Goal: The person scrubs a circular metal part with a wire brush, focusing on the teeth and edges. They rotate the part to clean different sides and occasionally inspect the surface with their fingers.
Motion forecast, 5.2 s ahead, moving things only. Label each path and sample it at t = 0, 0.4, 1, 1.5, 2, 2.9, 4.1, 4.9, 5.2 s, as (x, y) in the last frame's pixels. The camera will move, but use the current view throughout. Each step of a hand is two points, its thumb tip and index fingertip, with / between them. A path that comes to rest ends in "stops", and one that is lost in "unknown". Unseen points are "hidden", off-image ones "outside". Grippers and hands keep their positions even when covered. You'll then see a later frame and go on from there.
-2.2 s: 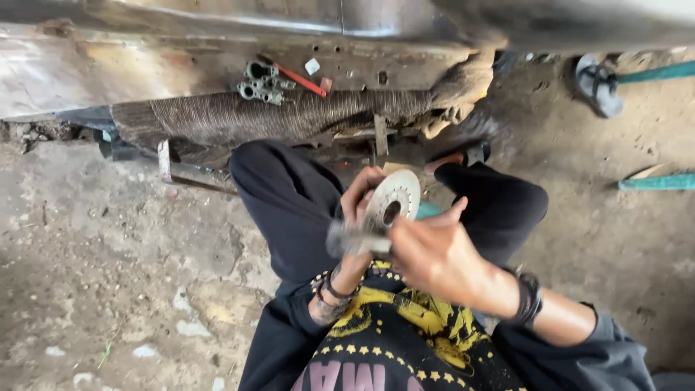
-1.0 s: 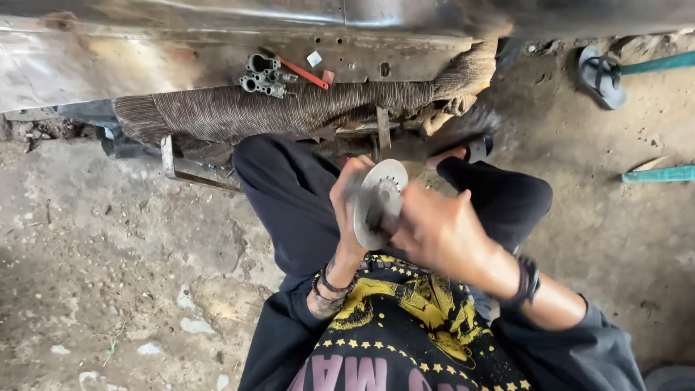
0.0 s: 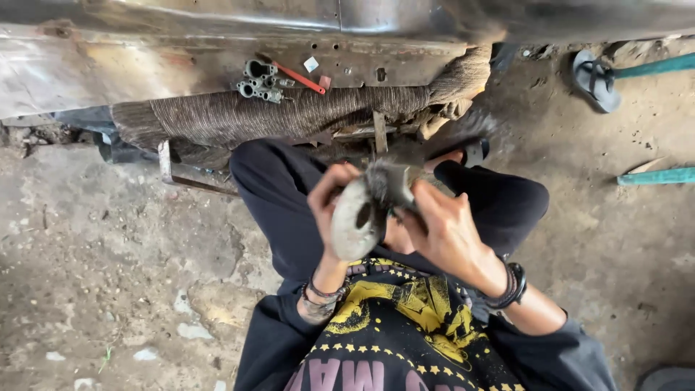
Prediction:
metal disc with gear hub: (361, 217) (379, 221) (363, 188) (373, 188) (375, 189) (389, 199) (408, 234) (369, 144) (400, 144)
red-handled wire brush: (396, 189) (414, 167) (393, 201) (385, 228) (388, 225) (375, 243) (478, 113) (494, 185) (479, 186)
left hand: (351, 185)/(362, 196) (369, 194)/(384, 186) (344, 163)/(357, 175) (355, 164)/(367, 166) (360, 167)/(371, 173) (373, 174)/(394, 186) (410, 211)/(413, 211) (391, 163)/(352, 121) (420, 158)/(398, 122)
right hand: (399, 210)/(407, 203) (412, 191)/(421, 182) (381, 220)/(394, 212) (391, 228)/(395, 223) (399, 221)/(404, 217) (390, 235)/(398, 230) (472, 132)/(491, 143) (502, 171)/(487, 180) (484, 174)/(474, 178)

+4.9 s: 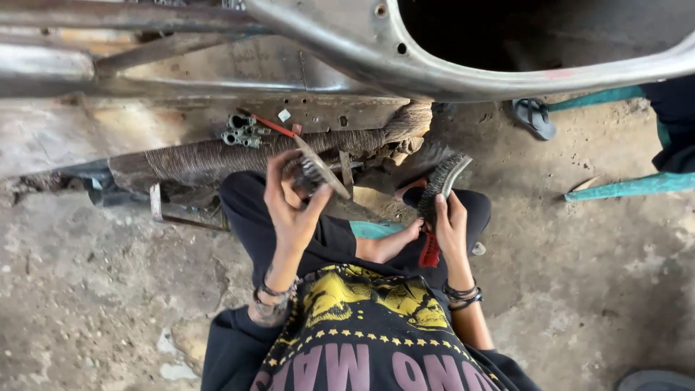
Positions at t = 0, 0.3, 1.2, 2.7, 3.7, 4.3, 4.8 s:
metal disc with gear hub: (316, 172) (334, 168) (395, 191) (433, 292) (555, 366) (513, 341) (517, 329)
red-handled wire brush: (439, 204) (427, 206) (447, 189) (468, 292) (527, 354) (520, 373) (536, 371)
left hand: (335, 186)/(302, 154) (352, 179)/(328, 151) (407, 215)/(393, 182) (431, 238)/(458, 272) (529, 335)/(576, 345) (513, 364)/(552, 344) (516, 354)/(544, 332)
right hand: (443, 192)/(434, 201) (430, 196)/(423, 200) (434, 191)/(442, 179) (481, 297)/(478, 296) (547, 356)/(557, 368) (537, 366)/(541, 371) (551, 362)/(551, 373)

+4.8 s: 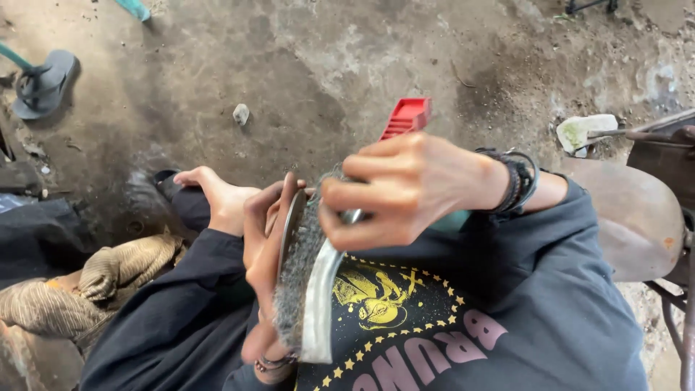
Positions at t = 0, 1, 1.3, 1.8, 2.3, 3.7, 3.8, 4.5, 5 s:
metal disc with gear hub: (291, 234) (299, 272) (296, 280) (323, 259) (293, 267) (289, 246) (311, 259) (325, 257) (328, 265)
red-handled wire brush: (339, 230) (351, 201) (359, 211) (368, 212) (350, 218) (322, 256) (322, 234) (321, 235) (324, 244)
left hand: (319, 248)/(304, 180) (243, 369)/(305, 198) (244, 372)/(312, 208) (258, 310)/(343, 187) (227, 349)/(318, 196) (219, 320)/(269, 207) (219, 321)/(266, 211) (248, 338)/(291, 228) (246, 332)/(304, 225)
right hand: (333, 198)/(341, 212) (355, 169)/(367, 173) (368, 178)/(366, 186) (379, 206)/(391, 194) (370, 192)/(369, 197) (320, 221)/(334, 224) (320, 200)/(341, 203) (333, 211)/(346, 206) (333, 224)/(349, 216)

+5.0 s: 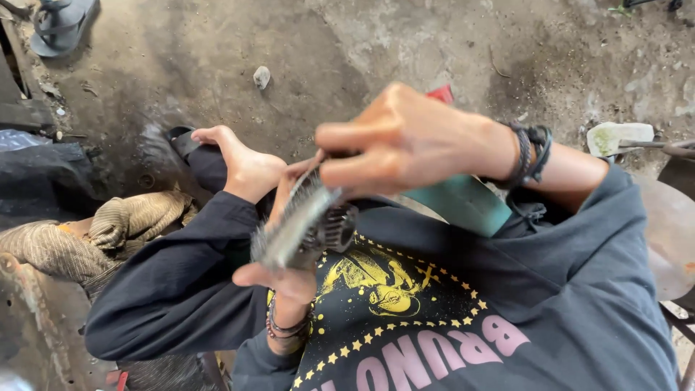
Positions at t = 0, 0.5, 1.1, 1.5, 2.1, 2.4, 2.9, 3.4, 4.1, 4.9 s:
metal disc with gear hub: (324, 226) (341, 205) (324, 191) (321, 199) (323, 201) (326, 205) (279, 203) (222, 201) (139, 359) outside
red-handled wire brush: (320, 200) (350, 164) (340, 166) (337, 166) (346, 172) (348, 174) (351, 113) (414, 27) (76, 280) outside
left hand: (236, 286)/(302, 185) (245, 260)/(324, 150) (224, 248)/(326, 131) (234, 265)/(327, 145) (248, 278)/(330, 148) (248, 277)/(330, 148) (177, 280)/(287, 151) (140, 254)/(176, 137) outside/(75, 315) outside
right hand: (330, 180)/(347, 171) (353, 149)/(370, 145) (350, 150)/(365, 149) (356, 153)/(367, 146) (367, 155)/(374, 154) (363, 161)/(372, 159) (383, 97)/(391, 94) (432, 38)/(431, 5) (146, 168)/(126, 175) (69, 328)/(100, 319)

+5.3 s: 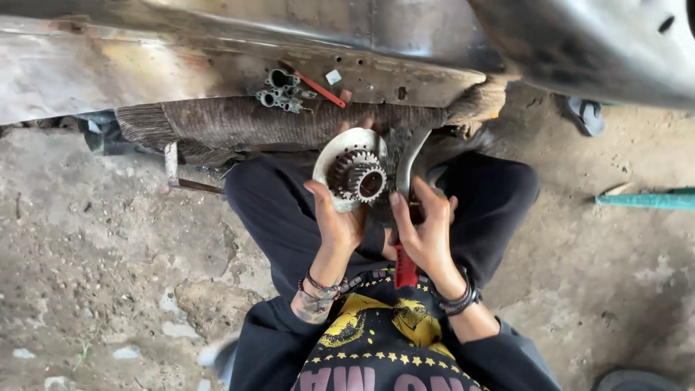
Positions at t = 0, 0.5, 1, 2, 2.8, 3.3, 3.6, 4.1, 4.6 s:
metal disc with gear hub: (352, 172) (266, 170) (265, 170) (260, 176) (259, 177) (292, 183) (298, 187) (330, 183) (350, 186)
red-handled wire brush: (406, 190) (394, 104) (382, 83) (370, 95) stops
small piece of sandpaper: (346, 96) (346, 96) (346, 96) (346, 96) (350, 105) (396, 162) (399, 154) (399, 194) (352, 189)
left hand: (306, 191)/(346, 124) (217, 178)/(248, 127) (216, 175)/(246, 130) (214, 181)/(243, 138) (212, 185)/(240, 141) (246, 185)/(276, 141) (249, 188)/(285, 142) (273, 181)/(330, 124) (335, 181)/(358, 133)
right hand: (399, 186)/(403, 208) (405, 114)/(409, 106) (396, 94)/(386, 86) (343, 100)/(341, 92) (329, 106)/(350, 113) (377, 158)/(381, 156) (402, 153)/(387, 160) (400, 196)/(403, 190) (341, 210)/(333, 202)

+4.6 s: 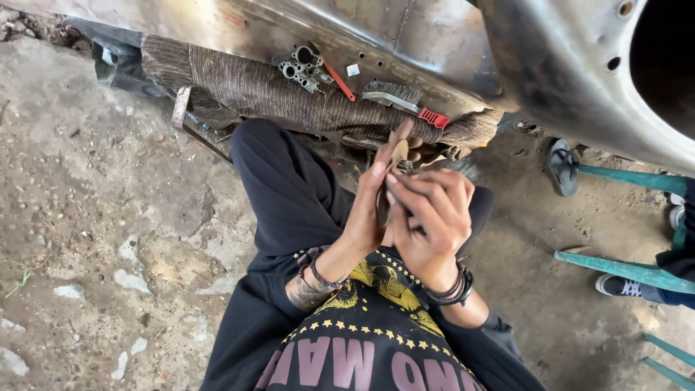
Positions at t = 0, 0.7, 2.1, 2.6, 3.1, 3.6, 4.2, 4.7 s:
metal disc with gear hub: (393, 171) (383, 165) (432, 190) (423, 203) (435, 207) (432, 213) (427, 220) (422, 193)
small piece of sandpaper: (397, 172) hidden (397, 190) (377, 186) (422, 186) (402, 187) (428, 189) (444, 164)
left hand: (384, 162)/(409, 125) (347, 145)/(383, 101) (388, 168)/(401, 138) (411, 187)/(414, 164) (417, 179)/(419, 170) (425, 200)/(420, 182) (455, 207)/(414, 190) (424, 216)/(418, 184)
right hand: (388, 187)/(384, 177) (383, 222)/(393, 186) (446, 197)/(451, 167) (428, 212)/(443, 176) (428, 222)/(454, 184) (427, 228)/(451, 184) (417, 235)/(439, 184) (478, 207)/(469, 150)

